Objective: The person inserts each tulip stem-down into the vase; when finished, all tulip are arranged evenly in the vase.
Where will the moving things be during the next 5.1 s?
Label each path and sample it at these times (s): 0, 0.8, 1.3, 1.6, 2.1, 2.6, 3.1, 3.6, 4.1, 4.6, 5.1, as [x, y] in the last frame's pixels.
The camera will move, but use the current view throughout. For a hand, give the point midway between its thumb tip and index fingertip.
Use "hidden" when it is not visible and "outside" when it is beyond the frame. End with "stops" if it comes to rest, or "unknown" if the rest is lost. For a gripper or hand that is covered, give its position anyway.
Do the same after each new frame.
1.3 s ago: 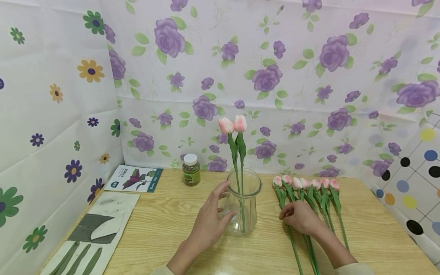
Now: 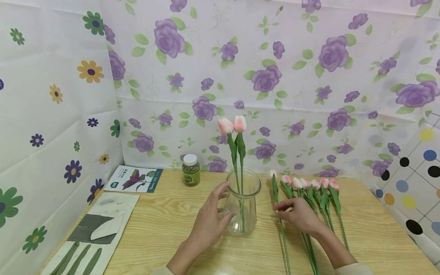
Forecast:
white and pale pink tulip: [278, 205] [277, 196] [279, 189] [281, 185] [283, 179] [284, 174] [283, 170] [285, 164] [288, 160] [288, 157] [287, 153]
right hand: [271, 209] [269, 198] [272, 191] [273, 187] [274, 181] [276, 174] [275, 167] [276, 160] [278, 157] [278, 156] [275, 154]

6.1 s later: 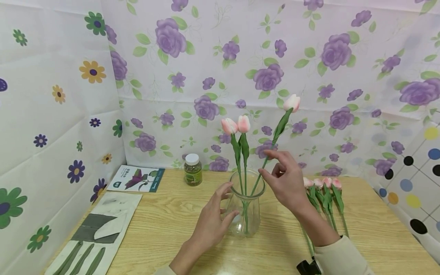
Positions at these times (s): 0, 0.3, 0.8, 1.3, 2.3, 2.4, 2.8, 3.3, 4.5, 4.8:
white and pale pink tulip: [270, 151] [266, 153] [260, 157] [257, 160] [251, 169] stops
right hand: [258, 161] [255, 163] [251, 168] [249, 171] [246, 173] [246, 174] [252, 172] [278, 170] [294, 202] [293, 207]

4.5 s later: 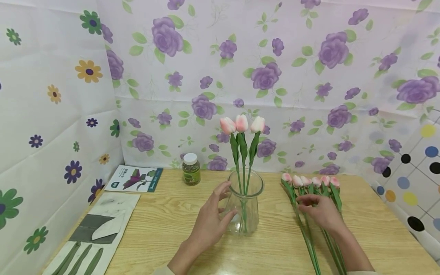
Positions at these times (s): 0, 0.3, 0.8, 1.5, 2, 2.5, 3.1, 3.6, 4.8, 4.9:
pink tulip with spreading leaves: [295, 208] [295, 208] [295, 208] [290, 208] [287, 209] [286, 207] [287, 199] [291, 190] [293, 173] [293, 171]
right hand: [292, 201] [291, 206] [290, 210] [284, 214] [283, 214] [279, 213] [279, 198] [283, 188] [284, 168] [285, 167]

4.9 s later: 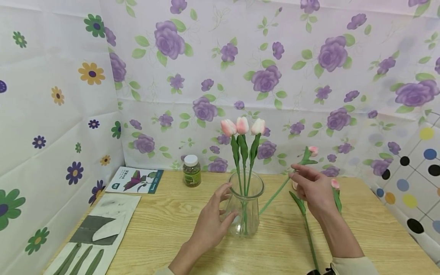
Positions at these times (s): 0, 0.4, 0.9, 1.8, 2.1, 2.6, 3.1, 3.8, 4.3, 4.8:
pink tulip with spreading leaves: [294, 173] [295, 171] [297, 167] [297, 158] [295, 156] [290, 153] [280, 153] [266, 160] [262, 162] [260, 163]
right hand: [285, 169] [288, 166] [287, 163] [287, 157] [285, 155] [280, 154] [269, 156] [256, 168] [253, 171] [252, 172]

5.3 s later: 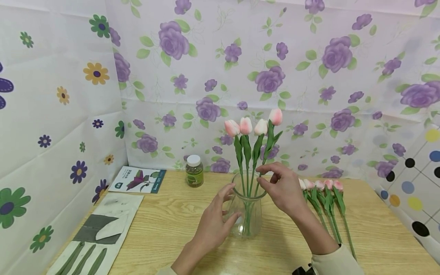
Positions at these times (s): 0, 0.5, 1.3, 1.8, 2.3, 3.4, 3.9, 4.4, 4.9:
right hand: [254, 175] [254, 175] [257, 176] [274, 171] [292, 171] [302, 203] [302, 211] [301, 213] [300, 217]

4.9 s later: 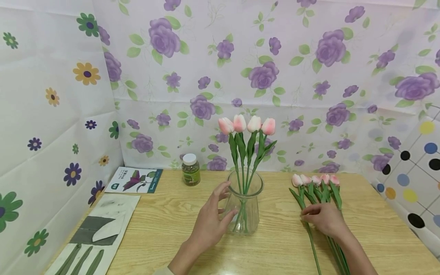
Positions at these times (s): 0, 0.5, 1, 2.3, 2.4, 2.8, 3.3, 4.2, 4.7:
pale pink tulip: [303, 209] [303, 209] [301, 209] [292, 203] [292, 203] [293, 196] [292, 189] [297, 169] [298, 158]
right hand: [296, 213] [296, 215] [294, 213] [285, 205] [285, 203] [285, 194] [285, 185] [287, 165] [288, 155]

